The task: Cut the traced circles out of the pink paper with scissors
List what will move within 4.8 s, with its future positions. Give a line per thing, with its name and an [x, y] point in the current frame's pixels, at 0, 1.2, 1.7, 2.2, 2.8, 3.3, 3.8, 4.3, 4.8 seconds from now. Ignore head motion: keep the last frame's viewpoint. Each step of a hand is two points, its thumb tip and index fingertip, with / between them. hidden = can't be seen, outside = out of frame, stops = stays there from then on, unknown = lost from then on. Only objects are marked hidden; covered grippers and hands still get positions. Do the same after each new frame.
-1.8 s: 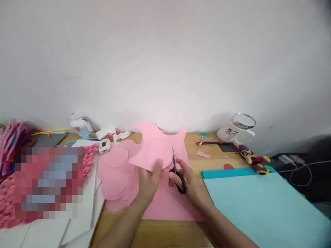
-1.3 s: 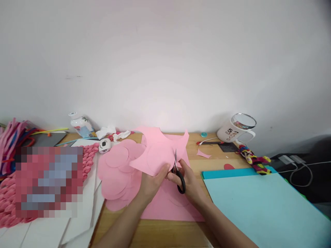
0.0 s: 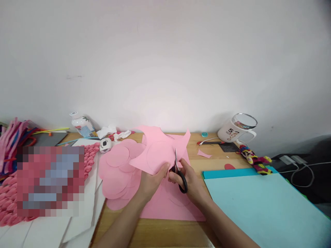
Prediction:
left hand: [168, 164]/[168, 168] [164, 161]/[162, 172] [163, 159]/[160, 171] [162, 158]/[159, 171] [169, 165]/[167, 164] [169, 164]/[168, 167] [169, 164]/[167, 160] [168, 163]/[164, 171] [167, 162]/[163, 168]

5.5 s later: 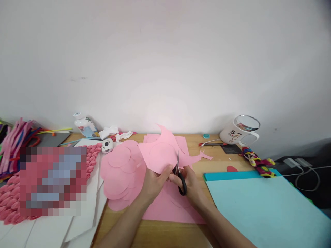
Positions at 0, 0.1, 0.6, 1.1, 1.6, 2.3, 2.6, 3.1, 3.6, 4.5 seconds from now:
left hand: [171, 166]/[172, 169] [172, 166]/[172, 169] [170, 165]/[169, 164] [169, 165]/[168, 158] [167, 165]/[164, 156] [167, 165]/[163, 155] [167, 164]/[166, 163] [166, 161]/[163, 169] [169, 165]/[166, 167] [169, 166]/[167, 170]
right hand: [168, 174]/[175, 172] [169, 173]/[175, 173] [170, 172]/[170, 164] [169, 172]/[172, 171] [167, 174]/[173, 172] [167, 175]/[175, 176] [167, 175]/[175, 176] [168, 174]/[173, 182] [167, 177]/[178, 181] [165, 178]/[181, 181]

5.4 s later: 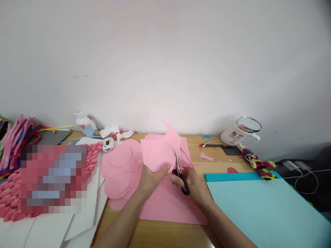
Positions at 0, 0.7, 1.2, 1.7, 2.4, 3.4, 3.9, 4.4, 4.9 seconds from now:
left hand: [168, 163]/[166, 163] [169, 163]/[168, 158] [170, 165]/[169, 158] [169, 162]/[167, 154] [170, 163]/[165, 154] [168, 163]/[162, 152] [169, 162]/[164, 153] [166, 161]/[165, 161] [172, 166]/[168, 159]
right hand: [169, 178]/[179, 182] [169, 179]/[174, 177] [170, 180]/[174, 176] [168, 176]/[178, 177] [169, 176]/[177, 178] [169, 178]/[178, 180] [169, 177]/[175, 180] [169, 176]/[174, 181] [169, 179]/[175, 177]

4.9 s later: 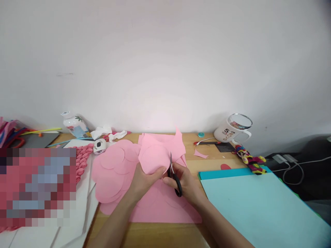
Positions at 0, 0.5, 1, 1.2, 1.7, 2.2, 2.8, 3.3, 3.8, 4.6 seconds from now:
left hand: [165, 167]/[162, 159] [164, 167]/[163, 162] [165, 167]/[161, 157] [164, 167]/[162, 159] [163, 166]/[161, 164] [162, 165]/[160, 165] [165, 167]/[163, 160] [165, 168]/[164, 162] [163, 168]/[162, 168] [164, 168]/[164, 160]

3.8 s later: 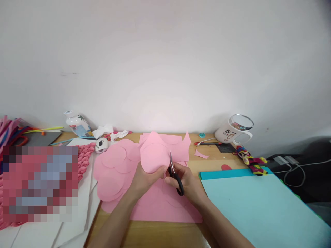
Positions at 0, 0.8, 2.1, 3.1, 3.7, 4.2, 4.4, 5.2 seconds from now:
left hand: [164, 167]/[163, 167] [165, 167]/[165, 159] [165, 167]/[163, 170] [165, 168]/[162, 167] [164, 168]/[160, 173] [164, 164]/[161, 175] [165, 167]/[160, 177] [163, 164]/[158, 168]

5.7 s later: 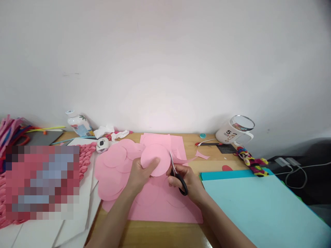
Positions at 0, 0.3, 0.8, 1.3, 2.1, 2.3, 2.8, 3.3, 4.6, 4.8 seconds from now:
left hand: [160, 159]/[156, 168] [158, 158]/[156, 170] [164, 165]/[161, 176] [165, 167]/[160, 177] [164, 165]/[158, 175] [161, 161]/[159, 174] [166, 167]/[162, 179] [166, 168]/[162, 177] [163, 162]/[163, 179] [164, 166]/[161, 179]

